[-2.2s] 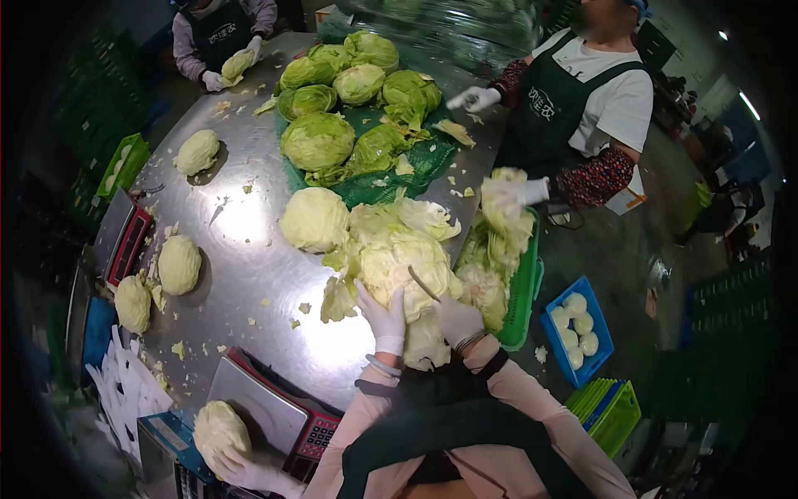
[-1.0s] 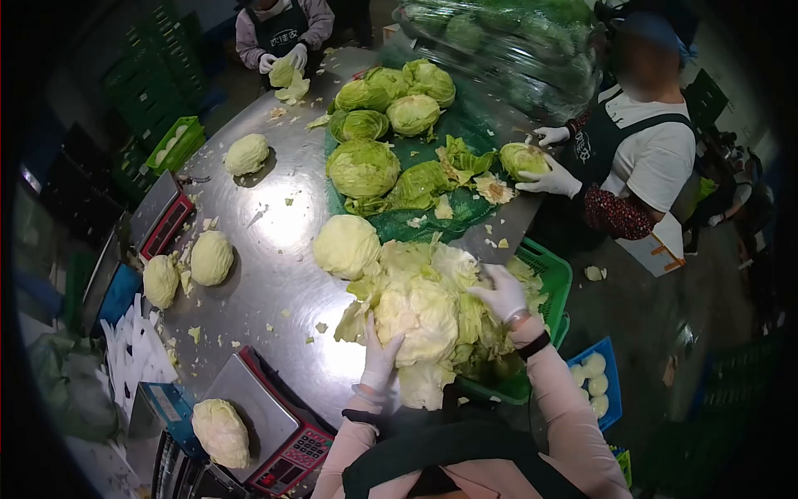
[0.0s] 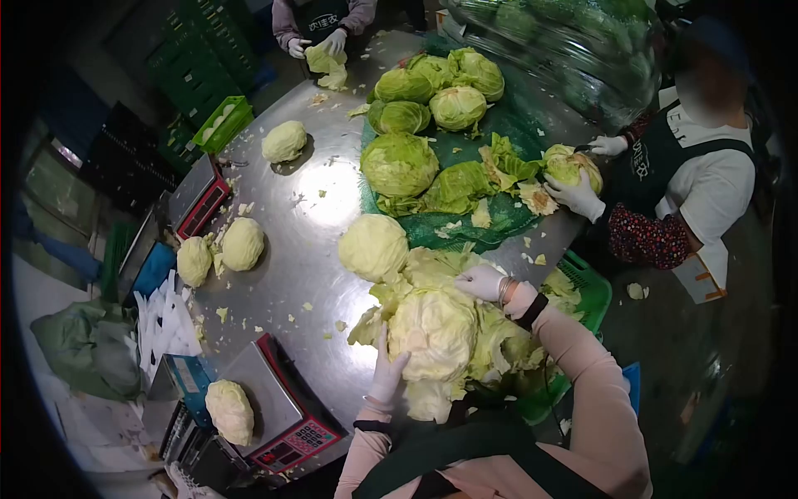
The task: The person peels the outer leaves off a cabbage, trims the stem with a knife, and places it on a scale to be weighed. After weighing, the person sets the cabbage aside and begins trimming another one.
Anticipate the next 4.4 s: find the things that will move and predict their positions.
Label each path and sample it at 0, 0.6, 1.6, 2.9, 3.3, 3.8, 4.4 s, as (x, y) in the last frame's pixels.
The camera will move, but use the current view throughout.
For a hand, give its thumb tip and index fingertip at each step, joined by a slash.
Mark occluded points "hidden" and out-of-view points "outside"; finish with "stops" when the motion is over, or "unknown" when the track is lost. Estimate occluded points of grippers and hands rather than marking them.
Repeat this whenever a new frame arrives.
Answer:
large pale cabbage: (431, 333) (430, 335) (410, 354) (403, 379) (355, 350) (386, 359) (382, 359)
curved knife: hidden (488, 301) (416, 312) (372, 302) (459, 303) (441, 317) (418, 334)
pile of loose cabbage leaves: (464, 297) (458, 291) (458, 291) (458, 300) (504, 320) (536, 337) (536, 337)
left hand: (410, 353)/(386, 323) (408, 355)/(386, 323) (417, 370)/(388, 322) (385, 401)/(378, 363) (323, 360)/(322, 343) (366, 380)/(370, 375) (367, 374)/(342, 362)
right hand: (452, 285)/(461, 290) (483, 322)/(482, 320) (413, 343)/(434, 325) (392, 318)/(377, 298) (469, 316)/(462, 296) (466, 348)/(461, 342) (409, 360)/(419, 332)

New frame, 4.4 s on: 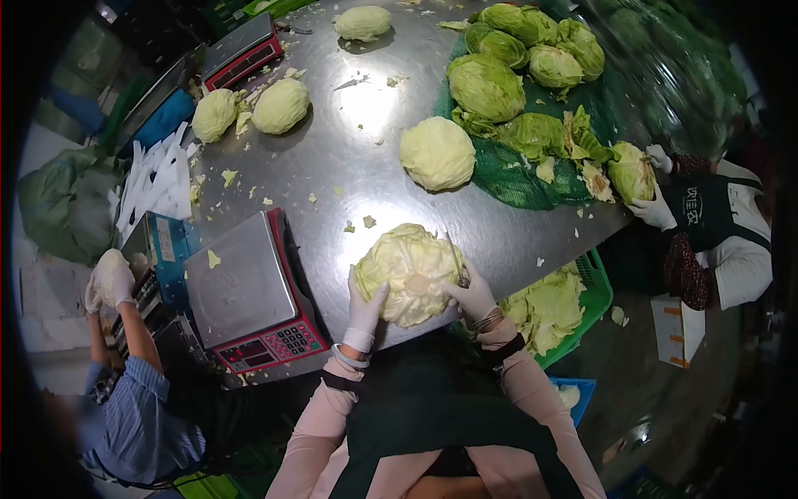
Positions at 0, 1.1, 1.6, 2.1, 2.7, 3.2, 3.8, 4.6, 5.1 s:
large pale cabbage: (409, 274) (411, 276) (411, 280) (413, 279) (413, 279) (411, 277) (415, 278) (438, 283) (449, 276)
curved knife: (456, 259) (444, 292) (446, 292) (444, 294) (444, 291) (444, 294) (473, 270) (464, 239) (473, 236)
left hand: (389, 285)/(359, 264) (392, 274)/(369, 242) (397, 287)/(376, 262) (397, 287)/(376, 264) (394, 286)/(376, 266) (390, 283)/(374, 268) (393, 285)/(378, 271) (435, 299)/(392, 265) (449, 293)/(414, 252)
right hand: (441, 284)/(454, 258) (460, 316)/(443, 323) (461, 310)/(446, 336) (457, 314)/(462, 315) (458, 308)/(449, 327) (453, 314)/(445, 330) (474, 290)/(482, 291) (468, 281)/(477, 244) (484, 269)/(489, 242)

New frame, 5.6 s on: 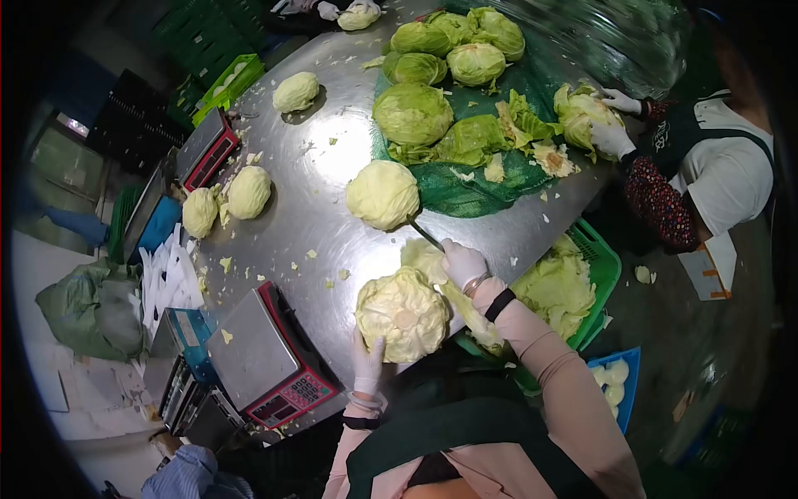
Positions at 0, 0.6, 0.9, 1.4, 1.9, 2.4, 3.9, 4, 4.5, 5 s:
large pale cabbage: (401, 316) (406, 320) (386, 331) (382, 332) (397, 344) (384, 340) stops
curved knife: (428, 236) (430, 229) (450, 231) (434, 250) (413, 275) (515, 293) hidden hidden (401, 340) (403, 342)
pale cabbage leaf: (424, 259) (424, 257) (437, 254) (498, 231) stops
left hand: (389, 336)/(367, 318) (412, 293)/(394, 278) (372, 330)/(355, 299) (356, 335)/(347, 324) (390, 363)/(356, 327) (363, 347)/(342, 327) (374, 353)/(345, 329) (372, 352)/(345, 333) (369, 352)/(350, 336) (372, 353)/(351, 340)
right hand: (445, 255)/(448, 248) (441, 252)/(447, 244) (455, 252)/(463, 246) (467, 294)/(462, 299) (405, 309)/(408, 302) (498, 323)/(499, 310) (447, 299)/(449, 296) (434, 337)/(435, 349) (417, 352)/(422, 367) (417, 359)/(427, 367)

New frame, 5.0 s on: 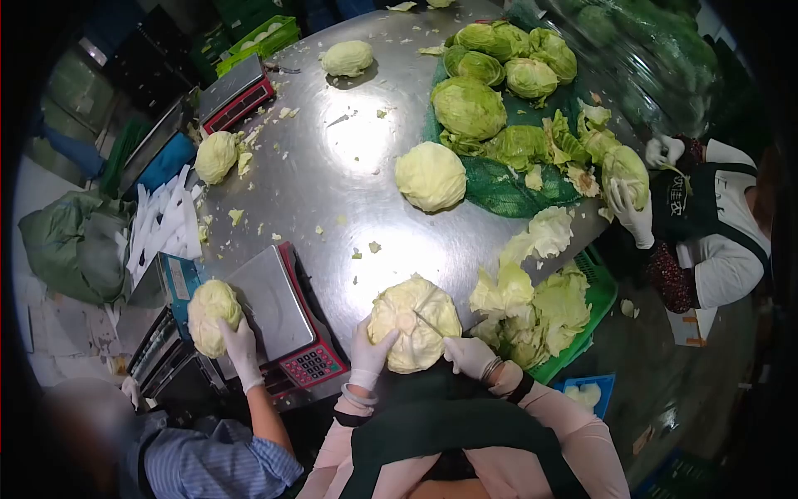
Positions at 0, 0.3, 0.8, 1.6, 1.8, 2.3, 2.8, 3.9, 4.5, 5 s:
large pale cabbage: (414, 324) (415, 322) (421, 318) (460, 325) (455, 327) (410, 325) (376, 350) (423, 321) (415, 326) (415, 318)
curved knife: (431, 326) (439, 320) (446, 314) (459, 301) (462, 298) (411, 268) (484, 252) (465, 296) (467, 296) (460, 278)
broad cabbage leaf: hidden hidden hidden hidden hidden (430, 309) (448, 291) (553, 274) stops
left hand: (397, 333)/(372, 317) (401, 332)/(377, 319) (404, 330)/(378, 315) (436, 359)/(436, 318) (431, 356)/(434, 315) (440, 359)/(392, 316) (362, 366)/(348, 343) (408, 361)/(368, 322) (395, 334)/(359, 307) (385, 323)/(382, 312)
right hand: (446, 344)/(450, 354) (454, 335)/(464, 335) (495, 276)/(495, 280) (490, 305)/(492, 263) (475, 327)/(468, 300) (420, 301)/(415, 305) (500, 271)/(503, 250) (454, 325)/(457, 302) (468, 316)/(466, 309) (449, 307)/(447, 298)

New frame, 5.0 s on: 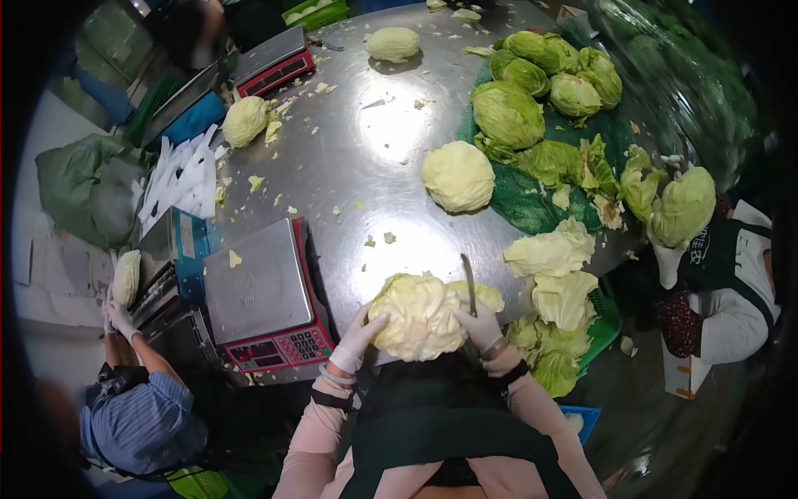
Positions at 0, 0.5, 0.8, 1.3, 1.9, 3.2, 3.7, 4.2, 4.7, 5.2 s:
large pale cabbage: (418, 317) (414, 311) (414, 312) (416, 313) (420, 307) (442, 305) (435, 309) (438, 315) (438, 307) (435, 300)
curved knife: (470, 284) (446, 323) (444, 325) (440, 326) (451, 307) (445, 275) (483, 247) hidden hidden hidden
left hand: (386, 317)/(385, 304) (404, 326)/(381, 299) (403, 327)/(381, 301) (401, 328)/(380, 302) (405, 320)/(386, 301) (440, 315)/(403, 288) (415, 322)/(389, 284) (410, 325)/(405, 286) (417, 316)/(393, 289) (399, 303)/(389, 288)
right hand: (453, 312)/(453, 303) (463, 336)/(454, 357) (457, 340)/(454, 361) (454, 342)/(456, 360) (466, 322)/(476, 319) (467, 297)/(465, 269) (490, 270)/(490, 260) (495, 258)/(491, 248) (464, 330)/(498, 278) (483, 311)/(482, 301)

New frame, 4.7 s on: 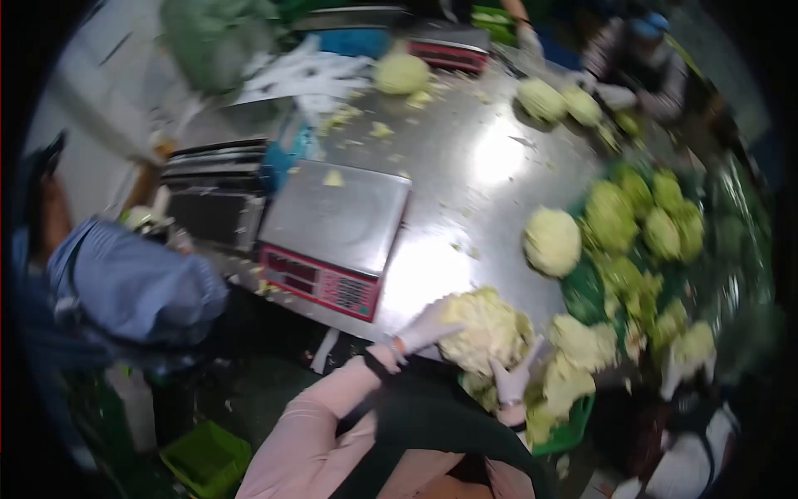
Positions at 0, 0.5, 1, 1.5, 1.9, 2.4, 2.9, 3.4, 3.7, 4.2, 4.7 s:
large pale cabbage: (484, 332) (483, 325) (476, 293) (444, 293) (467, 274) (435, 264) (397, 233) (412, 179) (409, 186) (489, 291) (455, 309)
curved knife: hidden hidden hidden (595, 337) (527, 256) (498, 248) (530, 267) (471, 237) (543, 293) (530, 325) (482, 328)
large pale cabbage leaf: hidden (522, 344) (517, 312) (522, 322) (560, 317) stops
left hand: (464, 329)/(456, 295) (457, 309)/(451, 293) (479, 319)/(470, 270) (416, 279)/(416, 268) (418, 252)/(438, 246) (390, 239)/(408, 227) (420, 265)/(416, 228) (393, 198)/(424, 193) (365, 177)/(401, 167) (461, 271)/(467, 238) (444, 287)/(438, 261)
right hand: (490, 362)/(541, 337) (513, 356)/(515, 348) (524, 314)/(520, 300) (581, 337)/(591, 334) (505, 290)/(530, 260) (500, 271)/(503, 267) (504, 275)/(520, 266) (454, 260)/(455, 256) (521, 299)/(524, 293) (495, 336)/(496, 316) (461, 348)/(487, 321)

